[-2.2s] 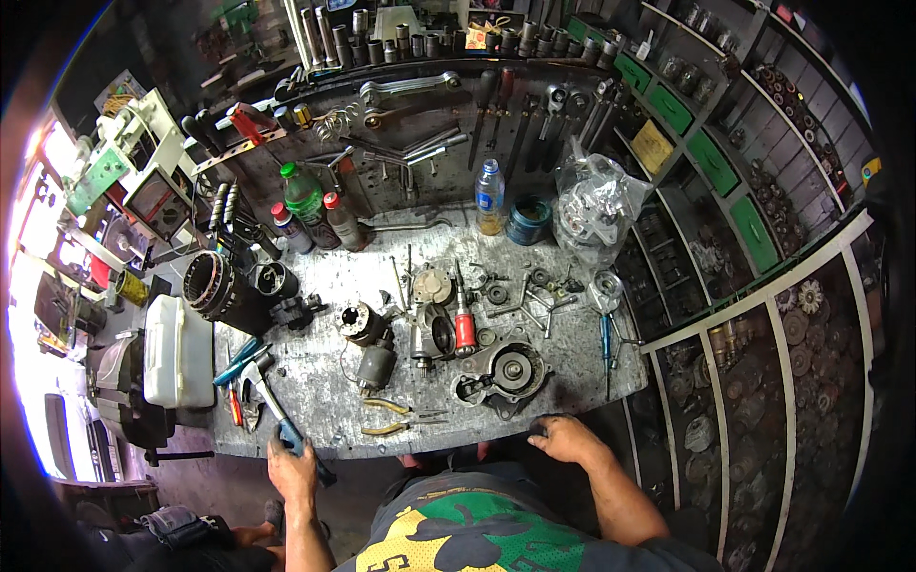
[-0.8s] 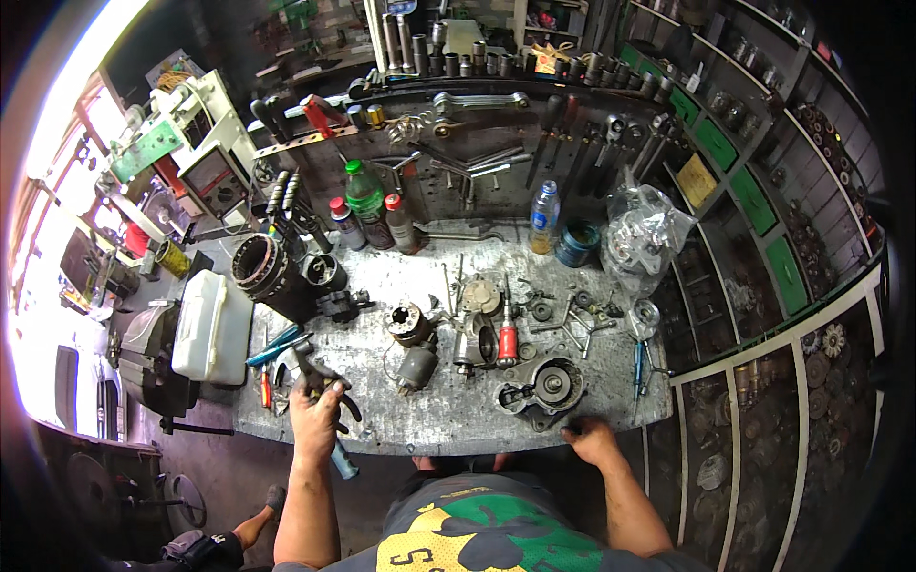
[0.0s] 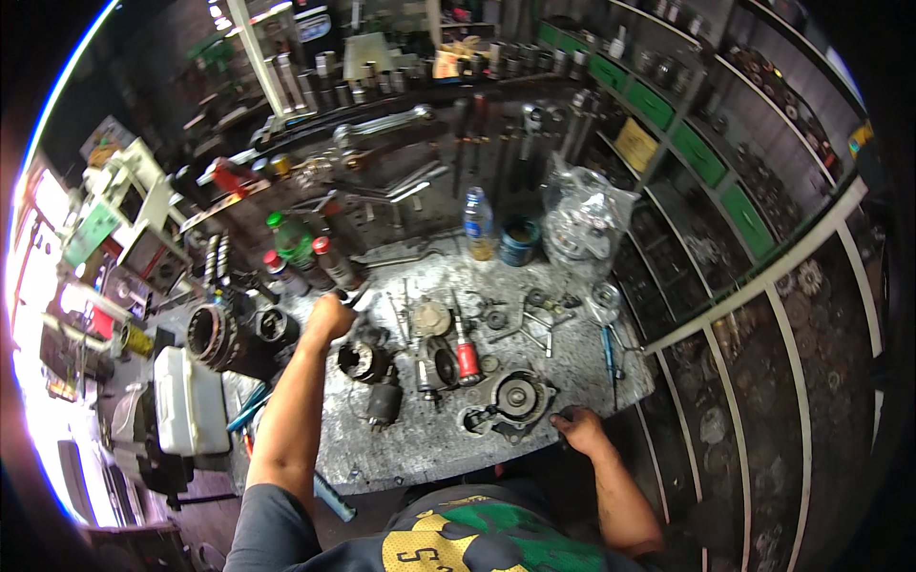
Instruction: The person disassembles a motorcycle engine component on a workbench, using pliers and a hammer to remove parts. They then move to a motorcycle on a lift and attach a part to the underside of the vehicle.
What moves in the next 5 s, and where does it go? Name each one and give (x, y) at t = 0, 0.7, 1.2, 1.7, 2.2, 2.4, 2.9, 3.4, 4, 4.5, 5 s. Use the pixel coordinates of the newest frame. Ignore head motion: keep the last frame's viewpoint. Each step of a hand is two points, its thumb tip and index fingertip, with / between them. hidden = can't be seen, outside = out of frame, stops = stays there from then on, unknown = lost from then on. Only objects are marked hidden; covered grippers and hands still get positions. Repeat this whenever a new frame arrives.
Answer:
yellow-handled long-nose pliers: (348, 297) (352, 318) stops
cylindrical metal motor housing: (364, 362) (364, 362) (364, 362) (364, 362) (364, 362) (364, 362) (364, 362) (364, 362) (364, 362) (355, 353) (305, 407)
round brush holder plate: (356, 357) (356, 357) (356, 357) (356, 357) (356, 357) (356, 357) (356, 357) (356, 357) (356, 357) (348, 347) (274, 407)
left hand: (347, 313)/(339, 301) (369, 438)/(367, 427) (414, 450)/(414, 437) (417, 468)/(416, 456) (401, 477)/(397, 464) (400, 464)/(392, 445) (411, 392)/(396, 376) (399, 417)/(378, 397) (380, 414)/(323, 387) (373, 364)/(338, 341) (293, 416)/(294, 386)
right hand: (551, 419)/(560, 419) (547, 415)/(553, 423) (547, 414)/(554, 419) (550, 414)/(557, 417) (554, 414)/(561, 418) (551, 420)/(558, 419) (552, 419)/(556, 421) (548, 419)/(548, 423) (557, 410)/(556, 417) (568, 411)/(566, 412) (568, 324)/(570, 309)

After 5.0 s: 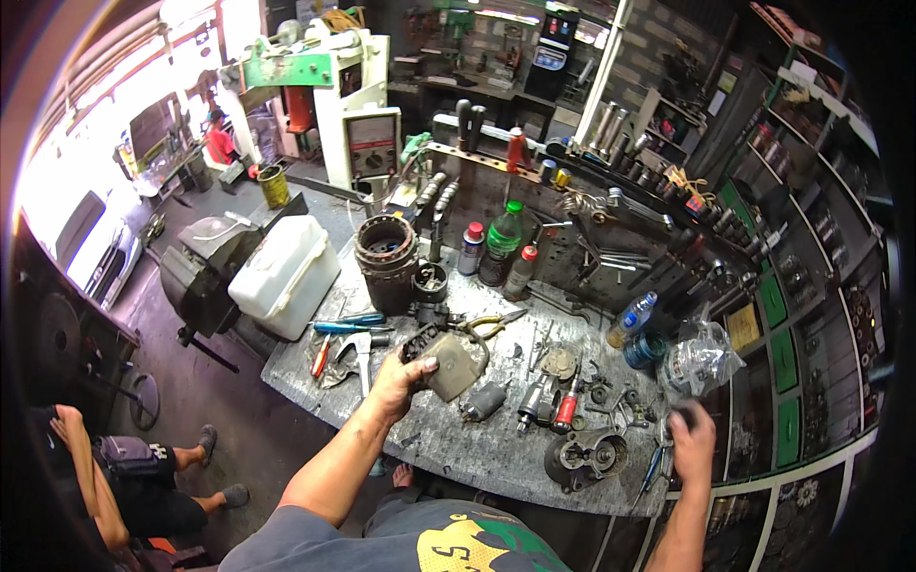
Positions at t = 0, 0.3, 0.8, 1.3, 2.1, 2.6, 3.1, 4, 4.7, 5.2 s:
yellow-handled long-nose pliers: (494, 322) (494, 322) (506, 303) (577, 436) (575, 507) (567, 501) (525, 510) (535, 482) (542, 488) (548, 493)
cylindrical metal motor housing: (449, 363) (431, 422) (412, 428) (431, 437) (453, 464) (444, 465) (442, 441) (445, 450) (461, 457) (463, 460)
round brush holder plate: (422, 345) (405, 401) (401, 416) (418, 417) (419, 441) (419, 459) (443, 436) (447, 446) (460, 441) (465, 447)
left hand: (435, 363)/(438, 340) (420, 417)/(421, 398) (420, 441)/(402, 401) (428, 438)/(431, 413) (418, 449)/(445, 443) (446, 473)/(431, 442) (440, 458)/(437, 413) (460, 466)/(436, 427) (479, 466)/(461, 444) (482, 470)/(461, 443)
right hand: (667, 422)/(671, 413) (520, 348)/(514, 325) (509, 323)/(501, 300) (600, 474)/(570, 420) (583, 540)/(558, 506) (565, 529)/(546, 496) (507, 517)/(514, 510) (533, 475)/(540, 450) (532, 484)/(543, 468) (538, 487)/(552, 473)

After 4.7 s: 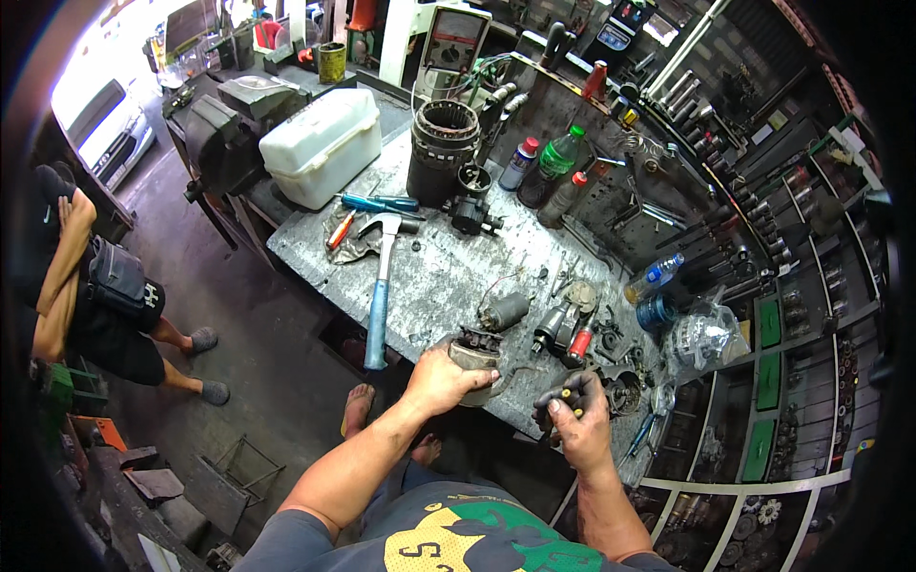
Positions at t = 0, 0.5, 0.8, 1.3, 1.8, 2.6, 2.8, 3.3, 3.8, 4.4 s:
yellow-handled long-nose pliers: (563, 408) (565, 416) (571, 417) (572, 421) (555, 359) (511, 324) (500, 316) (484, 317) (504, 312) (522, 300)
left hand: (493, 376)/(475, 351) (495, 381)/(475, 349) (496, 373)/(478, 349) (480, 389)/(485, 346) (484, 398)/(480, 324) (489, 389)/(487, 336) (488, 388)/(485, 336) (482, 390)/(473, 331) (494, 373)/(478, 332) (496, 367)/(478, 336)
right hand: (553, 401)/(566, 387) (556, 407)/(571, 396) (566, 407)/(578, 404) (560, 416)/(564, 415) (564, 375)/(563, 338) (508, 329)/(510, 306) (494, 302)/(499, 291) (477, 284)/(480, 286) (506, 288)/(504, 273) (530, 314)/(536, 268)

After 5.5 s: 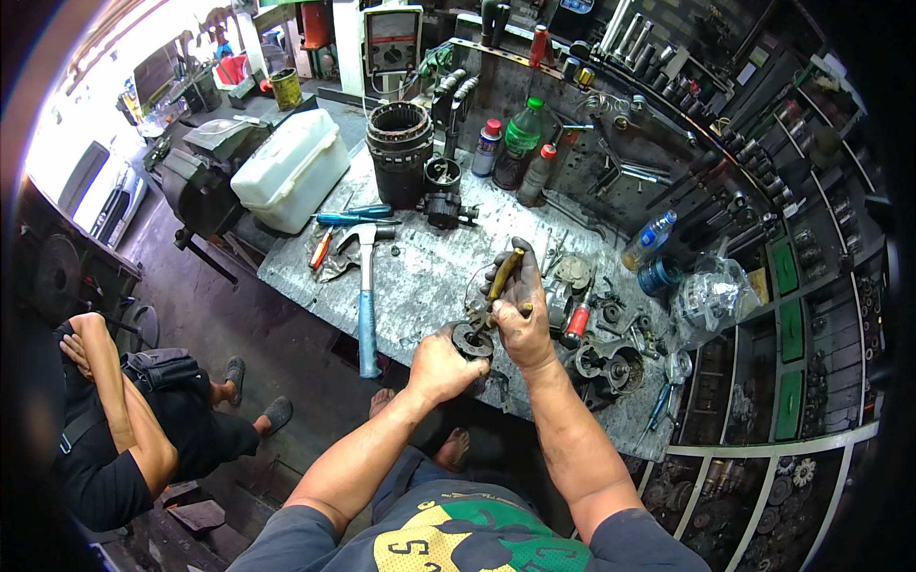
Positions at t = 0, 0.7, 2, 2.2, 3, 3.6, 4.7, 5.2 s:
yellow-handled long-nose pliers: (499, 289) (500, 320) (541, 417) (537, 422) (540, 430) (518, 440) (506, 452) (517, 455)
round brush holder plate: (472, 339) (472, 338) (410, 370) (421, 383) (464, 401) (455, 401) (460, 406) (466, 406)
left hand: (484, 359)/(465, 336) (488, 349)/(460, 322) (385, 350)/(426, 347) (393, 374)/(431, 361) (437, 408)/(469, 374) (427, 375)/(464, 367) (485, 426)/(481, 394) (493, 432)/(483, 397)
right hand: (496, 306)/(516, 240) (492, 337)/(511, 284) (521, 404)/(538, 396) (517, 421)/(544, 415) (541, 457)/(536, 445) (520, 469)/(517, 453) (509, 479)/(501, 476) (522, 484)/(509, 476)

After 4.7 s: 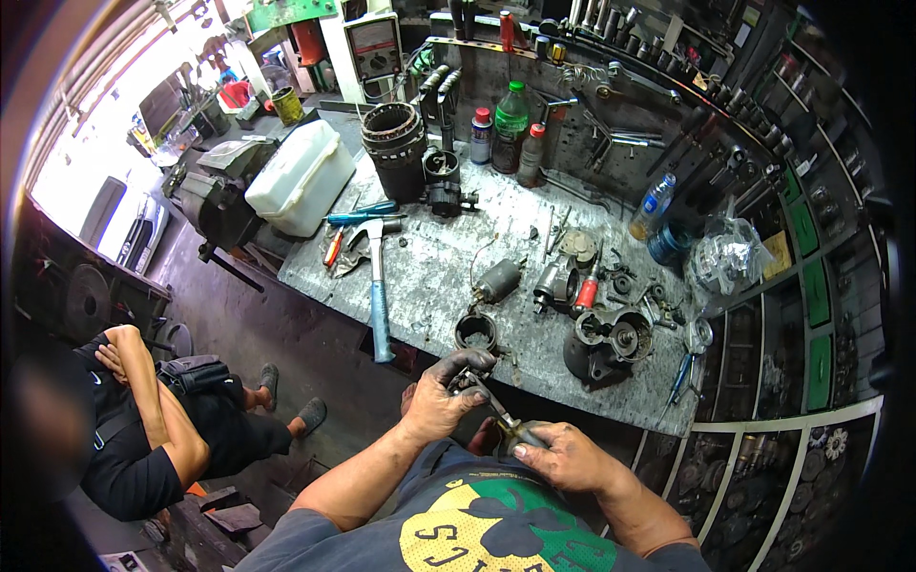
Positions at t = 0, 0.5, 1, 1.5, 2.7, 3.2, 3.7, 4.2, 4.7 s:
yellow-handled long-nose pliers: (511, 425) (520, 427) (516, 428) (521, 426) (523, 392) (518, 348) (517, 366) (492, 413) (493, 413)
round brush holder plate: (462, 379) (466, 378) (466, 378) (484, 375) (464, 369) (469, 379) (452, 373) (447, 369) (466, 374)
left hand: (487, 397)/(485, 367) (492, 401)/(485, 369) (489, 398)/(485, 370) (492, 394)/(494, 361) (474, 385)/(473, 353) (443, 399)/(457, 358) (426, 364)/(459, 349) (462, 387)/(455, 348) (458, 380)/(463, 351)
right hand: (514, 451)/(508, 449) (526, 455)/(514, 449) (520, 454)/(509, 450) (522, 453)/(517, 447) (534, 426)/(541, 406) (490, 382)/(494, 375) (515, 398)/(507, 388) (507, 450)/(491, 445) (499, 448)/(497, 441)

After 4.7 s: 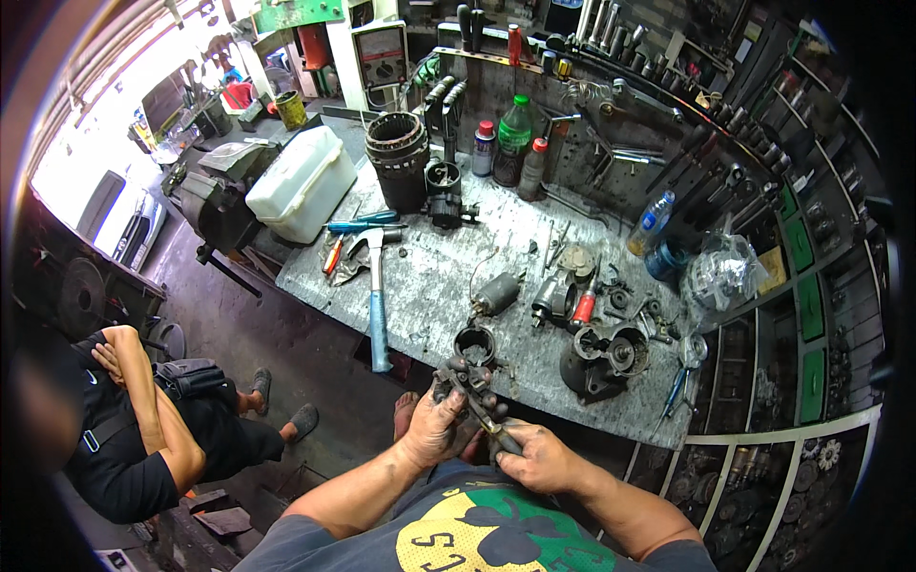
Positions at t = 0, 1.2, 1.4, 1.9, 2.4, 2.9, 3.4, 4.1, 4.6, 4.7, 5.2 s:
yellow-handled long-nose pliers: (491, 425) (531, 389) (526, 387) (517, 382) (466, 362) (530, 357) (532, 353) hidden hidden hidden hidden
cylindrical metal motor housing: (474, 347) (474, 347) (474, 347) (474, 347) (474, 347) (474, 347) (475, 349) (241, 305) (153, 260) (152, 252) (173, 210)
round brush holder plate: (465, 386) (492, 397) (483, 393) (477, 373) (426, 385) (353, 332) (315, 359) (208, 386) (149, 317) (152, 307) (133, 272)
left hand: (457, 392)/(462, 363) (482, 389)/(504, 365) (465, 370)/(491, 365) (453, 359)/(473, 343) (432, 391)/(433, 366) (354, 339)/(357, 315) (313, 365)/(310, 337) (207, 390)/(200, 372) (145, 316)/(147, 305) (147, 306)/(149, 298) (132, 271)/(133, 266)
right hand: (497, 459)/(494, 453) (537, 408)/(516, 401) (533, 385)/(512, 381) (502, 402)/(497, 399) (461, 386)/(467, 382) (516, 373)/(538, 357) (456, 372)/(498, 332) (256, 337)/(267, 279) (160, 284)/(168, 245) (157, 273)/(166, 240) (172, 223)/(190, 200)

